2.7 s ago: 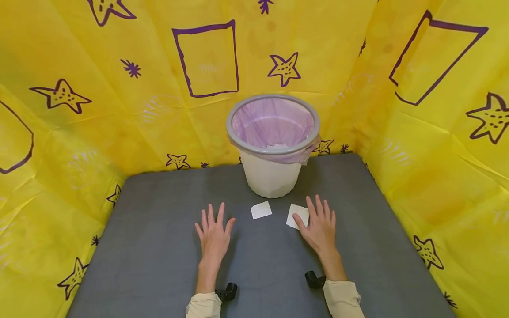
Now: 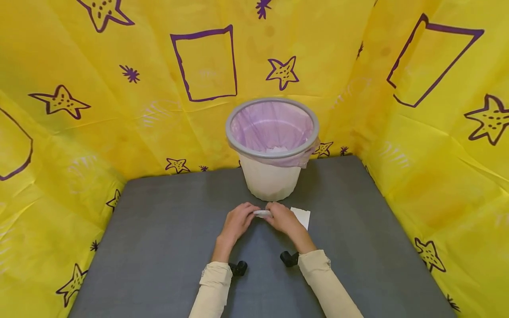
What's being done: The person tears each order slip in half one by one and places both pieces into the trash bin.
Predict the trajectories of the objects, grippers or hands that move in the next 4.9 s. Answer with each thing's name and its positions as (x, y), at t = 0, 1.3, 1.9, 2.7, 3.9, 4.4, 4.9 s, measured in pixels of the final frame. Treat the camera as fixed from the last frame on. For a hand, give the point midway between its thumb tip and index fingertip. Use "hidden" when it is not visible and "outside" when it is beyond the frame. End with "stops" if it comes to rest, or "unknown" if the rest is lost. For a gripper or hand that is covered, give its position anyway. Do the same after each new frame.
small white paper slip: (262, 213) (255, 185) (230, 184) (227, 197) (228, 121) (261, 144) hidden
small torn white paper piece: hidden hidden (271, 189) (304, 197) (307, 121) hidden hidden
left hand: (256, 214) (246, 176) (224, 176) (220, 192) (221, 115) (253, 109) (249, 107)
right hand: (262, 217) (253, 176) (264, 179) (299, 190) (303, 114) (274, 108) (275, 111)

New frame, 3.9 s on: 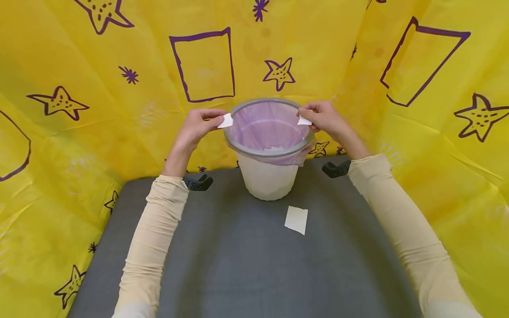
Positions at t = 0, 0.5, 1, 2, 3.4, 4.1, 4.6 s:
small white paper slip: (226, 121) (258, 144) hidden hidden hidden hidden hidden
left hand: (220, 115) (250, 109) (247, 108) (194, 135) (207, 207) (260, 213) (281, 212)
right hand: (299, 113) (271, 108) (272, 111) unknown

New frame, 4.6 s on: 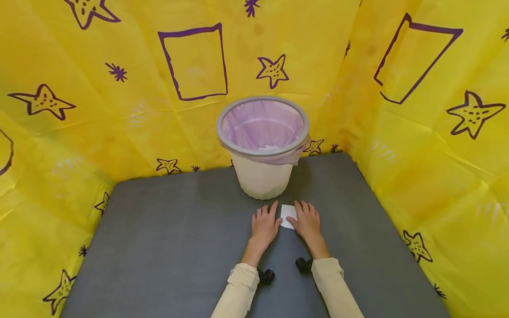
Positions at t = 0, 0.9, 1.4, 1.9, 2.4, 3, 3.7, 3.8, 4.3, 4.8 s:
square white paper slip: (289, 216) (287, 219) (274, 218) (271, 218) (268, 216) (256, 211) (212, 211) (212, 212) (200, 175) (207, 143)
narrow torn white paper piece: hidden hidden hidden hidden hidden (278, 206) (303, 205) (302, 204) (316, 163) (307, 135)
left hand: (276, 212) (282, 214) (268, 208) (264, 206) (259, 204) (243, 201) (208, 202) (207, 202) (196, 163) (203, 132)
right hand: (288, 212) (283, 216) (273, 208) (269, 206) (268, 203) (275, 200) (302, 196) (302, 194) (313, 151) (305, 120)

